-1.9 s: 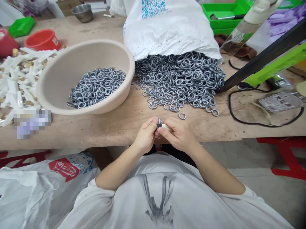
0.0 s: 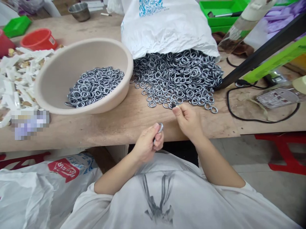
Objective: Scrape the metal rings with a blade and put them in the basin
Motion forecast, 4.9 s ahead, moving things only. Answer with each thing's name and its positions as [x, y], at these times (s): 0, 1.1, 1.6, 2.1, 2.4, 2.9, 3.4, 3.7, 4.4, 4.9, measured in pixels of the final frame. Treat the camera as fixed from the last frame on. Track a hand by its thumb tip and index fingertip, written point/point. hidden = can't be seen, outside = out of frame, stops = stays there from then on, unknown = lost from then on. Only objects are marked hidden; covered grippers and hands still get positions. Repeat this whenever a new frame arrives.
small blade with cream handle: [175, 107] hidden [162, 114] [158, 125] [156, 104] [156, 114] [163, 115] [164, 110] [162, 117] [158, 110]
bunch of metal rings: [159, 128] [157, 122] [154, 124] [154, 125] [148, 128] [148, 117] [153, 119] [152, 121] [151, 124] [156, 134]
left hand: [159, 120]/[155, 137] [157, 116]/[160, 125] [157, 115]/[155, 127] [157, 118]/[155, 130] [150, 121]/[151, 129] [149, 114]/[149, 122] [156, 117]/[155, 124] [152, 117]/[152, 128] [153, 120]/[151, 132] [153, 124]/[150, 136]

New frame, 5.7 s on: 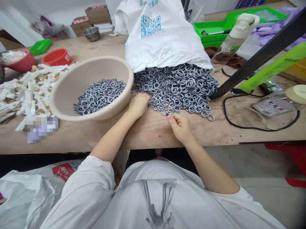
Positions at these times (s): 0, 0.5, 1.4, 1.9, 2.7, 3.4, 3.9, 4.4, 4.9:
small blade with cream handle: [168, 114] [162, 120] [157, 132] [157, 132] [263, 113] [162, 107] [170, 125] [164, 125] [156, 126]
bunch of metal rings: hidden [157, 119] [152, 129] [153, 128] [132, 122] [146, 121] [155, 121] [148, 119] [151, 123]
left hand: [150, 102]/[151, 102] [158, 121]/[156, 118] [154, 129]/[150, 130] [154, 125]/[149, 129] [130, 114]/[131, 112] [153, 125]/[156, 124] [156, 118]/[157, 125] [149, 116]/[152, 120] [153, 120]/[152, 128]
right hand: [167, 115]/[173, 125] [156, 122]/[157, 116] [155, 135]/[159, 140] [155, 133]/[163, 139] outside/[246, 108] [162, 108]/[163, 107] [169, 112]/[173, 118] unknown

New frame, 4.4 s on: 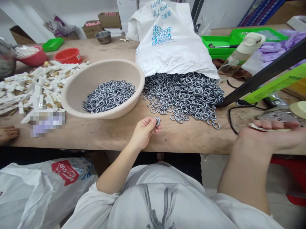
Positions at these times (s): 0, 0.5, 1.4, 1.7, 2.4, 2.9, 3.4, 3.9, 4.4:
small blade with cream handle: [172, 129] [165, 130] [174, 123] [172, 122] [174, 120] [165, 135] [175, 121] [184, 126] [173, 126]
bunch of metal rings: [157, 122] [161, 126] [163, 126] [161, 123] [162, 129] [161, 131] [164, 135] hidden hidden
left hand: [159, 119]/[160, 123] [164, 123]/[160, 132] [163, 125]/[163, 129] [160, 123]/[159, 124] [166, 134]/[162, 134] [168, 140]/[162, 138] [167, 142]/[163, 141] [148, 107]/[149, 103] [163, 129]/[161, 130]

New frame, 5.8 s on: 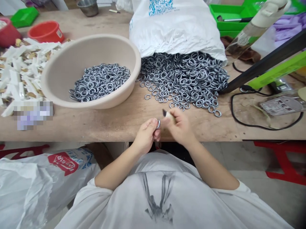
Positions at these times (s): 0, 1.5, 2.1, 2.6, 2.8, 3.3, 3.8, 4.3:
small blade with cream handle: [168, 115] [163, 123] [166, 100] [168, 111] [168, 113] [165, 122] [160, 99] [159, 111]
bunch of metal rings: [158, 124] [156, 120] [154, 126] [161, 121] [161, 119] [159, 120] [155, 128] [147, 128]
metal ring: [147, 97] [147, 97] [147, 97] [147, 97] [147, 97] [147, 97] [147, 97] [151, 115]
left hand: [161, 119]/[158, 131] [158, 113]/[155, 126] [154, 120]/[154, 130] [157, 114]/[157, 122] [165, 116]/[161, 126] [162, 115]/[157, 127] [160, 123]/[160, 131] [149, 113]/[153, 124]
right hand: [162, 116]/[167, 120] [161, 123]/[161, 127] [161, 103]/[164, 101] [161, 113]/[162, 117] [159, 118]/[161, 117] [161, 125]/[164, 130] [155, 103]/[157, 101] [152, 112]/[154, 112]

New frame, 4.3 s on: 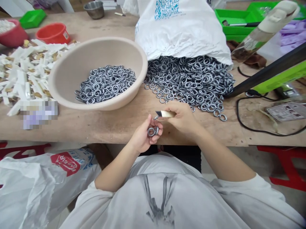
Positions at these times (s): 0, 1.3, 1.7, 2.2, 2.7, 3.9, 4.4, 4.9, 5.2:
small blade with cream handle: [164, 114] [162, 100] [171, 115] [175, 123] [176, 110] [170, 126] [167, 121] [167, 100] [175, 121]
bunch of metal rings: [153, 131] [159, 131] [156, 132] [163, 127] [169, 135] [164, 129] [160, 132] [148, 131] [165, 123]
left hand: [156, 115]/[159, 127] [163, 125]/[165, 124] [160, 116]/[163, 129] [168, 117]/[163, 130] [170, 124]/[164, 135] [168, 119]/[163, 128] [168, 125]/[162, 135] [153, 121]/[155, 122] [166, 118]/[164, 126]
right hand: [158, 114]/[159, 115] [162, 102]/[162, 99] [163, 114]/[163, 122] [171, 124]/[170, 127] [174, 113]/[176, 122] [167, 130]/[173, 134] [168, 120]/[175, 128] [162, 103]/[163, 107] [169, 121]/[168, 127]

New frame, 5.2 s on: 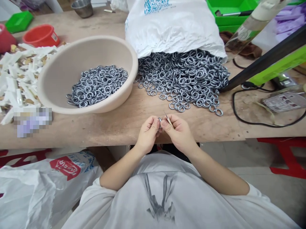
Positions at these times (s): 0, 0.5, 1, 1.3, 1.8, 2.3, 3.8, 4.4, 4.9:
small blade with cream handle: [169, 120] [169, 128] [163, 96] [168, 99] [171, 117] [165, 125] [165, 126] [171, 98] [166, 100]
bunch of metal rings: [159, 122] [162, 127] [150, 130] [143, 129] [160, 125] [158, 130] [158, 129] [159, 137] [144, 128]
left hand: [160, 118]/[159, 125] [164, 119]/[161, 128] [154, 122]/[155, 124] [147, 115]/[149, 121] [164, 117]/[160, 125] [165, 123]/[160, 130] [163, 118]/[158, 126] [164, 129]/[158, 138] [149, 116]/[152, 121]
right hand: [162, 121]/[163, 126] [165, 132]/[174, 136] [162, 100]/[164, 98] [161, 102]/[161, 107] [165, 120]/[165, 117] [164, 124]/[173, 131] [161, 128]/[171, 134] [166, 101]/[171, 107] [157, 103]/[157, 110]

